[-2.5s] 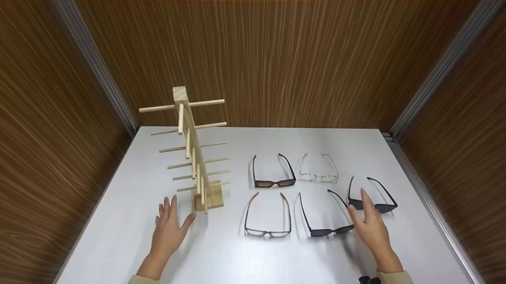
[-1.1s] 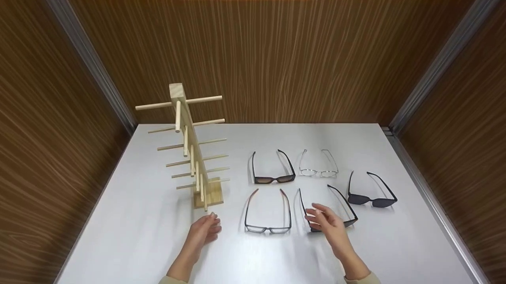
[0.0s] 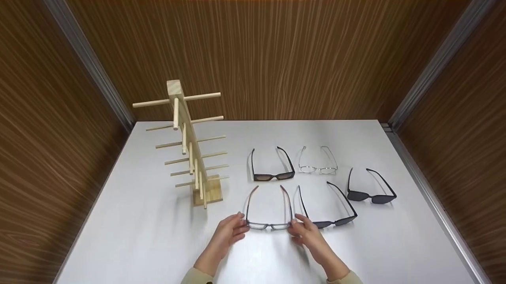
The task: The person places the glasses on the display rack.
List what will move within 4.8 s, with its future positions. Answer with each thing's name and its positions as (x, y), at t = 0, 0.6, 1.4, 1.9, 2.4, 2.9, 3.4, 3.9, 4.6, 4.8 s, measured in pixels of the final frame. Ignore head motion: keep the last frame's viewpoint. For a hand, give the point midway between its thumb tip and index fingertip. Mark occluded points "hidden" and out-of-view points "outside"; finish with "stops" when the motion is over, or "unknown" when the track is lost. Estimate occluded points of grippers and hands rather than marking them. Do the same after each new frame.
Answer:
gray-framed eyeglasses with orange-tipped arms: (269, 226) (269, 225) (264, 223) (255, 223) (247, 224) (238, 225) (232, 227) (222, 226) (209, 218) (206, 214)
left hand: (247, 213) (253, 217) (248, 215) (239, 215) (230, 216) (221, 218) (213, 220) (201, 220) (189, 213) (187, 209)
right hand: (297, 215) (294, 218) (289, 213) (280, 211) (273, 212) (263, 213) (256, 212) (246, 210) (233, 203) (231, 199)

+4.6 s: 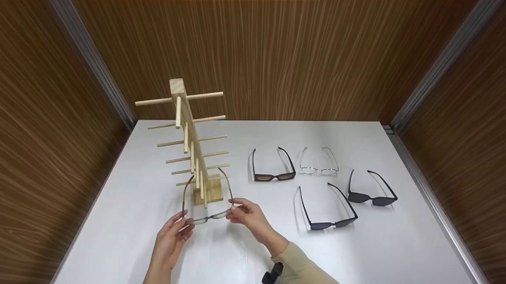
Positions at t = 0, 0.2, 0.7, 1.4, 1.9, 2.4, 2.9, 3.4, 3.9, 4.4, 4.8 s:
gray-framed eyeglasses with orange-tipped arms: (210, 217) (206, 213) (204, 206) stops
left hand: (190, 212) (188, 208) (186, 202) (190, 198) (186, 199) (184, 208) (195, 217) (211, 218) (222, 219) (236, 216) (248, 213)
right hand: (234, 202) (232, 198) (228, 193) (230, 191) (232, 193) (239, 199) (252, 206) (263, 207) (273, 208) (284, 209) (292, 209)

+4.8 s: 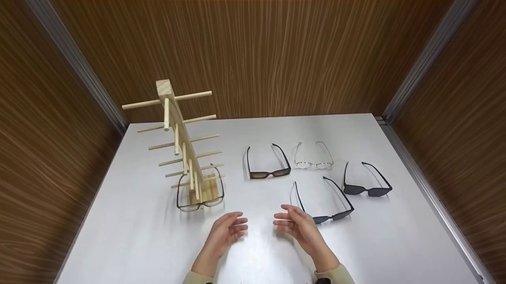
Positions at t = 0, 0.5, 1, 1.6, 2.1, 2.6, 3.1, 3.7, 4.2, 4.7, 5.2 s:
black sunglasses with dark lenses: (330, 217) (330, 217) (330, 217) (330, 217) (330, 217) (329, 217) (329, 216) (324, 214) (318, 212) (310, 209) (303, 210)
left hand: (245, 211) (261, 206) (279, 207) (292, 209) (301, 212) (308, 212) (310, 213) (306, 207) (299, 202) (290, 198) (283, 199)
right hand: (289, 205) (308, 202) (330, 199) (361, 199) (370, 204) (356, 204) (353, 206) (349, 206) (345, 204) (337, 202) (330, 202)

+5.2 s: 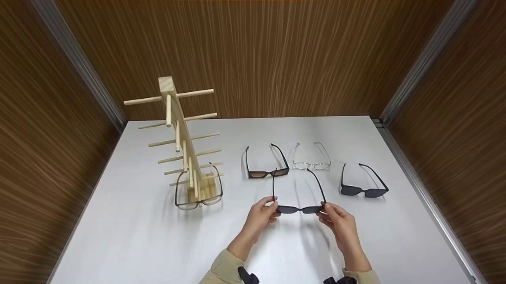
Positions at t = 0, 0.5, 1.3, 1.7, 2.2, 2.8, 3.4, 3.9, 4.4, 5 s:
black sunglasses with dark lenses: (300, 209) (290, 208) (272, 209) (263, 209) (252, 212) (233, 214) (216, 211) (202, 203) (199, 195) (197, 192)
left hand: (281, 198) (271, 198) (252, 199) (242, 199) (229, 205) (207, 208) (189, 205) (177, 197) (173, 190) (173, 188)
right hand: (327, 202) (317, 201) (299, 199) (291, 199) (278, 200) (260, 198) (244, 194) (233, 187) (229, 181) (226, 178)

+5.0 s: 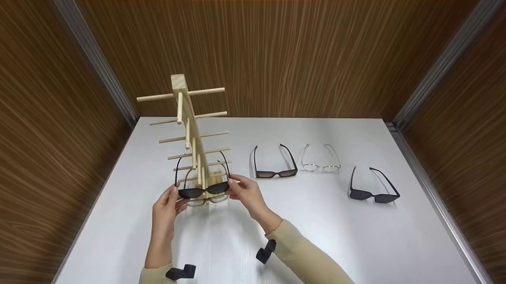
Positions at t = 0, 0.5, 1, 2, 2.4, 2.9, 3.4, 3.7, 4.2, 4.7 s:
left hand: (182, 184) (182, 184) (181, 187) (191, 204) (202, 209) (215, 214) (229, 217) (237, 215) (246, 209) (254, 203)
right hand: (234, 177) (233, 176) (236, 180) (246, 192) (255, 195) (263, 198) (270, 199) (276, 199) (288, 197) (300, 192)

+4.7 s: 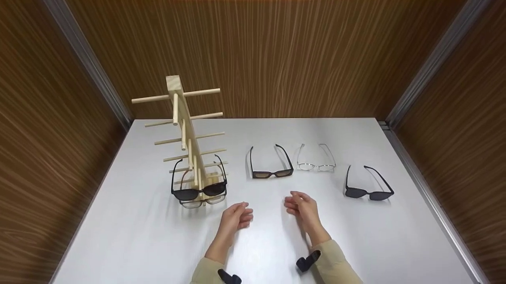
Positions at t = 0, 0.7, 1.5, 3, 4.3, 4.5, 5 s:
brown-tinted rectangular sunglasses: (273, 173) (273, 173) (273, 173) (272, 177) (275, 185) (276, 186) (277, 188)
left hand: (251, 203) (254, 186) (253, 171) (258, 170) (259, 178) stops
right hand: (297, 191) (302, 178) (302, 168) (297, 171) (299, 178) stops

